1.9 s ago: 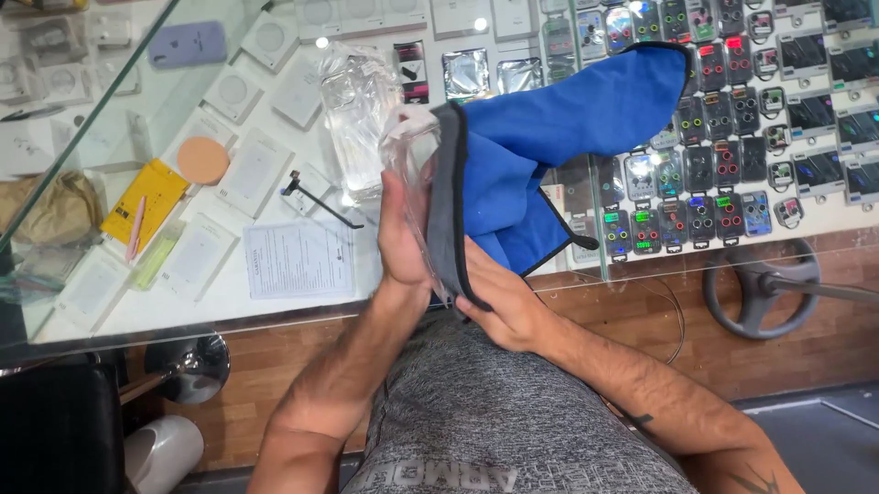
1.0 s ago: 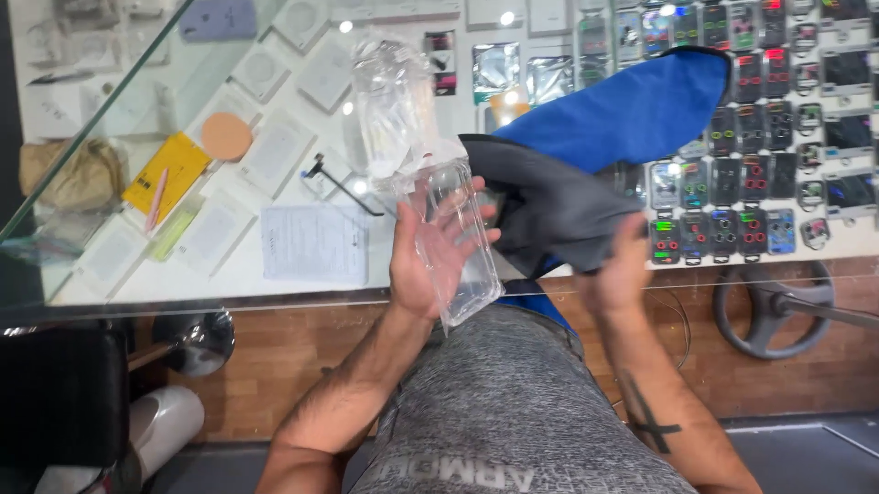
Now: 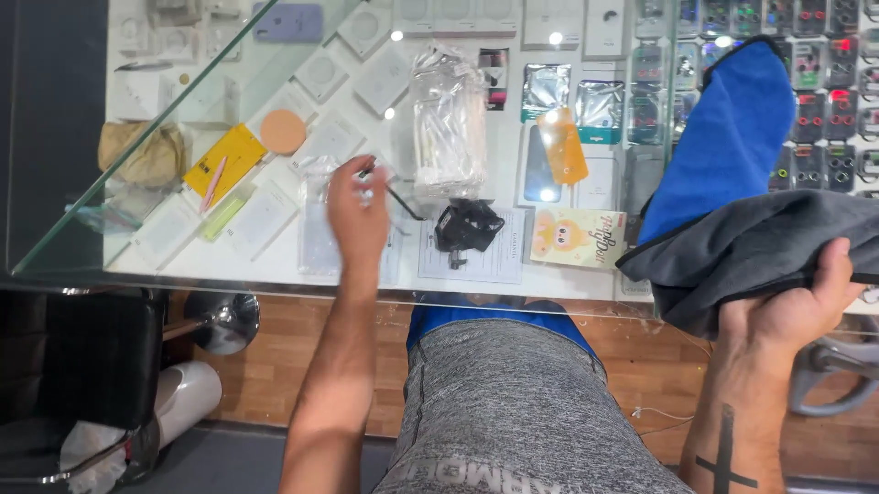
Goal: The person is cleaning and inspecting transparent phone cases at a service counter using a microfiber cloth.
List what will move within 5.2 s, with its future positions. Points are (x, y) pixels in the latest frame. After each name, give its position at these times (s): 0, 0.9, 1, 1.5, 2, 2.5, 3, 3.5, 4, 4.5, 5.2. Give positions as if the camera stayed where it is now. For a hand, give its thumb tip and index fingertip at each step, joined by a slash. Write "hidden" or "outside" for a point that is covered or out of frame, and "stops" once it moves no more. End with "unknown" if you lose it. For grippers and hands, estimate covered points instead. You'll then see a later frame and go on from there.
blue and grey microfiber cloth: (742, 199) (710, 176) (697, 170) (670, 185) (645, 184) (622, 194) (659, 163) (619, 181) (655, 180) (641, 178) (634, 177)
clear phone case in plastic sleeve: (448, 123) (487, 182) (528, 197) (538, 199) (539, 216) (525, 210) (533, 266) (519, 205) (541, 224) (526, 234) (520, 252)
left hand: (380, 171)/(372, 159) (480, 225)/(476, 192) (509, 241)/(509, 212) (529, 229)/(518, 152) (468, 222)/(541, 202) (442, 221)/(513, 177) (491, 258)/(540, 219) (453, 210)/(501, 170) (518, 238)/(514, 187) (468, 224)/(533, 219) (492, 216)/(547, 209)
right hand: (842, 250)/(851, 250) (695, 234)/(716, 213) (651, 231)/(669, 208) (555, 276)/(546, 232) (526, 277)/(504, 231) (515, 313)/(477, 279) (568, 217)/(556, 174) (524, 332)/(483, 305) (647, 224)/(615, 190) (512, 278)/(504, 241) (542, 245)/(509, 213)

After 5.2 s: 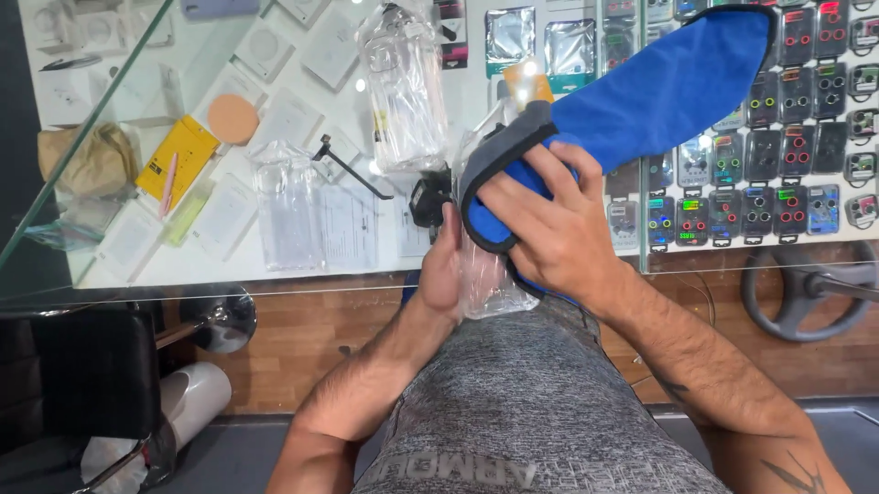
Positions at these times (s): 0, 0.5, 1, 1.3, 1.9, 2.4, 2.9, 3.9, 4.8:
blue and grey microfiber cloth: (604, 130) (576, 130) (608, 141) (644, 153) (735, 137) (711, 147) (683, 163) (686, 174) (625, 150)
clear phone case in plastic sleeve: (492, 226) (463, 196) (464, 208) (268, 210) (285, 208) (287, 216) stops
clear phone case in plastic sleeve: (405, 92) (405, 92) (405, 92) (405, 92) (405, 92) (405, 92) (527, 150) (507, 193) (503, 181)
left hand: (461, 189)/(519, 174) (419, 163)/(475, 136) (454, 255)/(424, 189) (283, 220)/(212, 206) (305, 199)/(251, 184) (453, 131)/(389, 59) (535, 229)/(479, 131) (481, 198)/(487, 145) (441, 190)/(518, 189)
right hand: (511, 218)/(471, 187) (513, 290)/(473, 266) (694, 175)/(679, 154) (748, 171)/(721, 146) (839, 203)/(807, 161) (692, 198)/(661, 181) (600, 184)/(587, 191) (564, 243)/(580, 207) (487, 274)/(462, 236)

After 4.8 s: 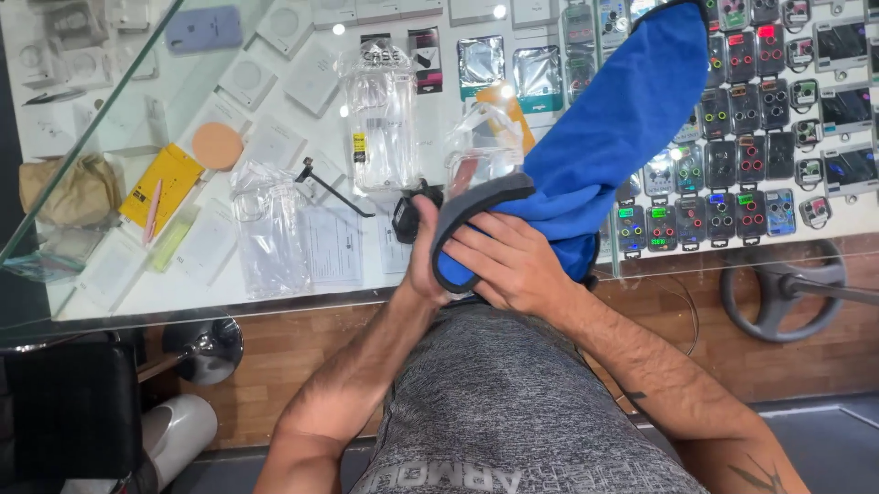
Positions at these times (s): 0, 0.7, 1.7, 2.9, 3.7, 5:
blue and grey microfiber cloth: (584, 158) (572, 159) (585, 149) (566, 138) (581, 136) (589, 137)
clear phone case in plastic sleeve: (478, 192) (459, 202) (487, 211) (437, 218) (266, 221) (262, 236)
clear phone case in CASE bag with yellow label: (382, 119) (382, 119) (382, 119) (382, 119) (382, 119) (473, 189)
left hand: (420, 202)/(492, 198) (395, 180)/(475, 173) (462, 209)/(485, 153) (445, 225)/(422, 173) (298, 203)/(238, 188) (473, 211)/(429, 167)
right hand: (465, 278)/(440, 244) (447, 262)/(431, 217) (512, 258)/(508, 233) (542, 201)/(534, 190) (593, 183)/(586, 179) (529, 210)/(520, 201)

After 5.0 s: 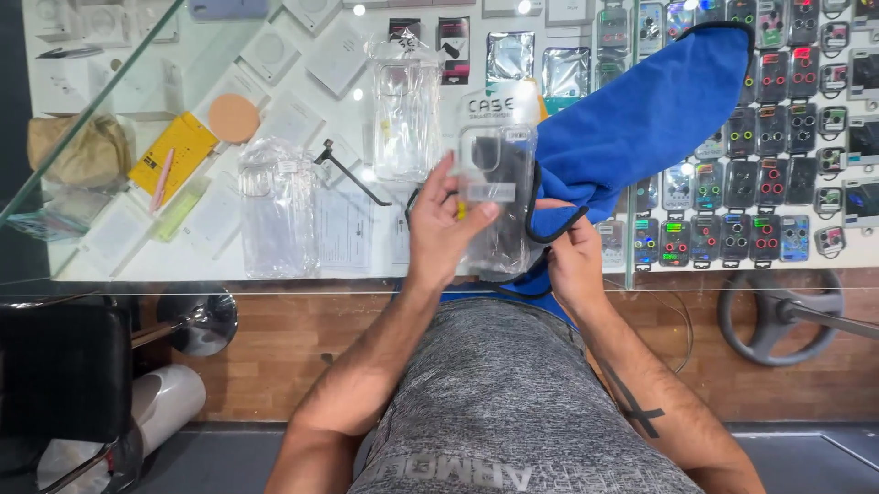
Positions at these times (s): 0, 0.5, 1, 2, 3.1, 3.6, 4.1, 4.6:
blue and grey microfiber cloth: (618, 144) (610, 153) (572, 171) (598, 160) (613, 164) (610, 156) (601, 156) (596, 159)
clear phone case in CASE bag with yellow label: (494, 185) (473, 194) (466, 194) (458, 199) (486, 234) (486, 239) (375, 219) (267, 209)
left hand: (494, 208)/(452, 159) (464, 225)/(465, 149) (427, 179)/(504, 193) (415, 188)/(449, 152) (445, 213)/(503, 210) (460, 201)/(507, 195) (388, 213)/(353, 172) (292, 192)/(223, 180)
right hand: (549, 212)/(540, 202) (628, 201)/(621, 190) (471, 299)/(448, 287) (484, 286)/(470, 273) (479, 241)/(472, 221) (513, 196)/(503, 179) (530, 224)/(532, 218) (525, 218)/(524, 217)

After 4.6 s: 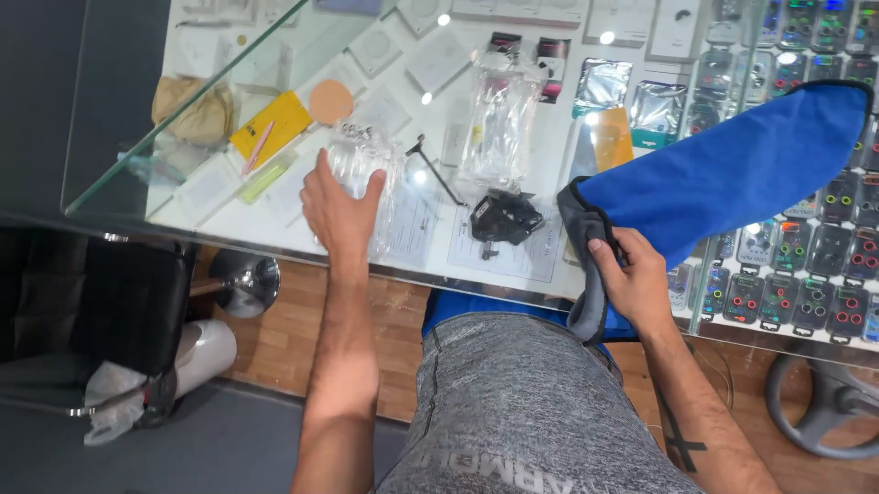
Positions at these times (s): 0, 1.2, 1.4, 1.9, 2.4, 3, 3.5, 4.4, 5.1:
blue and grey microfiber cloth: (687, 192) (704, 198) (717, 185) (680, 202) (701, 186) (684, 193) (688, 199) (680, 194) (722, 172)
clear phone case in white-topped sleeve: (500, 123) (539, 174) (572, 226) (555, 192) (554, 233) (536, 181) (561, 200) (551, 204) (357, 172)
left hand: (380, 174)/(323, 152) (523, 201)/(530, 160) (556, 253)/(578, 176) (463, 179)/(542, 140) (517, 223)/(556, 178) (488, 175)/(505, 131) (531, 194)/(544, 161) (504, 183)/(555, 174) (380, 183)/(300, 144)
right hand: (598, 239)/(597, 237) (720, 229)/(722, 218) (641, 220)/(672, 200) (508, 299)/(498, 263) (588, 197)/(599, 141) (554, 281)/(544, 248) (584, 276)/(575, 249) (549, 253)/(531, 222) (631, 221)/(629, 210)

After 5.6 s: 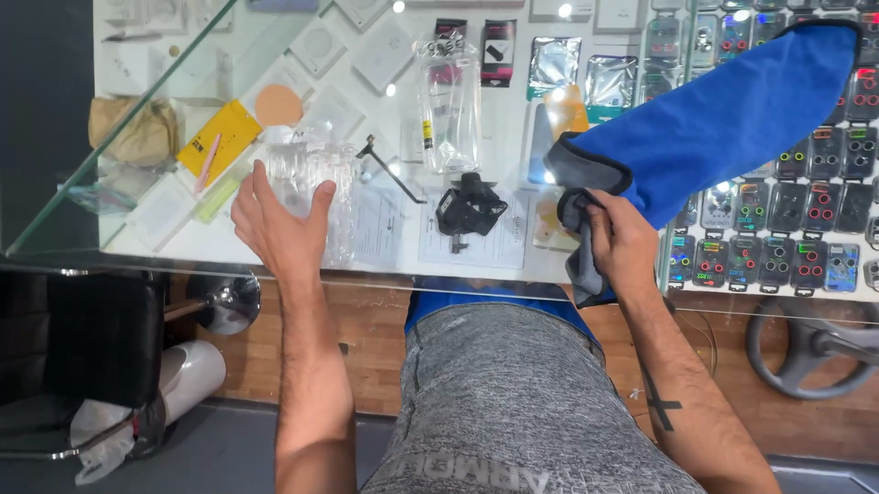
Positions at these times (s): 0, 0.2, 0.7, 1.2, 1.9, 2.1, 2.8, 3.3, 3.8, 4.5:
blue and grey microfiber cloth: (687, 144) (687, 147) (695, 148) (685, 153) (682, 163) (698, 172) (653, 210) (722, 187) (673, 202) (690, 185)
clear phone case in CASE bag with yellow label: (449, 106) (449, 106) (460, 102) (571, 173) (518, 186) (542, 196) (559, 177) (547, 222) (526, 135) (567, 199)
left hand: (330, 185)/(257, 164) (399, 162)/(339, 123) (478, 146)/(437, 76) (556, 241)/(535, 151) (493, 186)/(501, 137) (509, 201)/(513, 149) (493, 159)/(544, 120) (518, 209)/(556, 186) (448, 162)/(495, 101) (543, 201)/(517, 150)
right hand: (593, 204)/(586, 192) (599, 200)/(592, 188) (605, 209)/(600, 192) (588, 209)/(569, 206) (707, 195)/(694, 194) (796, 201)/(784, 192) (513, 298)/(502, 267) (568, 212)/(577, 159) (521, 273)/(511, 229) (629, 181)/(602, 188)

